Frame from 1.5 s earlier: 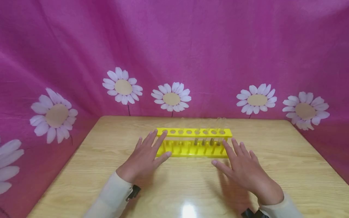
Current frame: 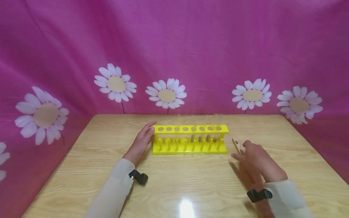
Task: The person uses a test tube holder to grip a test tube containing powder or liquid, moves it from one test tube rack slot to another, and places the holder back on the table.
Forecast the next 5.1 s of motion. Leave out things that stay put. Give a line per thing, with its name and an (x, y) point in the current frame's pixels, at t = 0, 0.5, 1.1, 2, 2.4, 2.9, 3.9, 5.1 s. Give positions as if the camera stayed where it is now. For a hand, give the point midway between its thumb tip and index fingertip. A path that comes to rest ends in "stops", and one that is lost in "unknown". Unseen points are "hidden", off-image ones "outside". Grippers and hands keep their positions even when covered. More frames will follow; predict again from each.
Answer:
wooden test tube holder: (240, 150) (241, 151) (240, 150) (240, 150) (243, 142) (248, 128) (234, 118) (198, 118)
right hand: (237, 151) (241, 157) (240, 156) (244, 155) (246, 148) (250, 133) (234, 123) (201, 124)

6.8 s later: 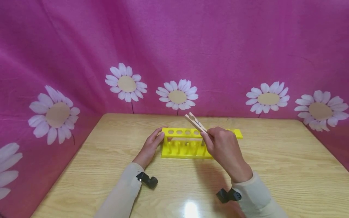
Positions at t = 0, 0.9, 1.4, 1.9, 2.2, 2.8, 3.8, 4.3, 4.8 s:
clear glass test tube with powder: (188, 133) (188, 133) (188, 133) (188, 133) (188, 133) (188, 133) (188, 132) (188, 129) (189, 125)
right hand: (204, 135) (202, 136) (202, 135) (202, 138) (202, 139) (203, 139) (215, 147) (214, 144) (216, 141)

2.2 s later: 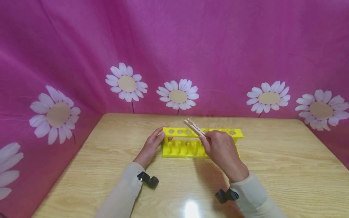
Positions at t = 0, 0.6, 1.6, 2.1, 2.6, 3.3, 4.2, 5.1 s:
wooden test tube holder: (200, 132) (200, 132) (201, 131) (202, 128) (203, 124) (205, 119) (199, 119) (194, 125)
clear glass test tube with powder: (188, 133) (188, 133) (188, 132) (189, 129) (190, 124) (190, 118) (183, 118) (181, 125)
right hand: (203, 139) (204, 138) (215, 146) (215, 143) (217, 141) (218, 137) (213, 138) (207, 142)

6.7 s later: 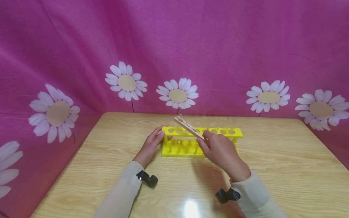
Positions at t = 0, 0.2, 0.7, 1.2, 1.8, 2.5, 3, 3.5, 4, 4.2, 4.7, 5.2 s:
wooden test tube holder: (191, 130) (191, 130) (191, 130) (191, 130) (191, 128) (193, 125) (195, 123) (201, 121) (214, 118) (221, 113) (231, 113) (242, 115)
right hand: (201, 142) (199, 139) (197, 136) (196, 137) (197, 135) (198, 133) (201, 131) (206, 128) (216, 122) (224, 119) (235, 117) (244, 119)

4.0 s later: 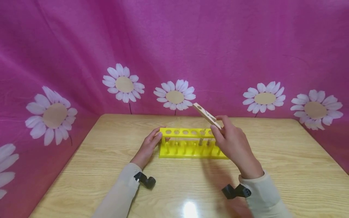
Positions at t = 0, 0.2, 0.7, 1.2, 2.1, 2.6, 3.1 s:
wooden test tube holder: (211, 119) (218, 114) (228, 113) (238, 115) (255, 131) (253, 145) (250, 154)
right hand: (213, 123) (220, 119) (232, 118) (241, 119) (254, 136) (254, 152) (251, 160)

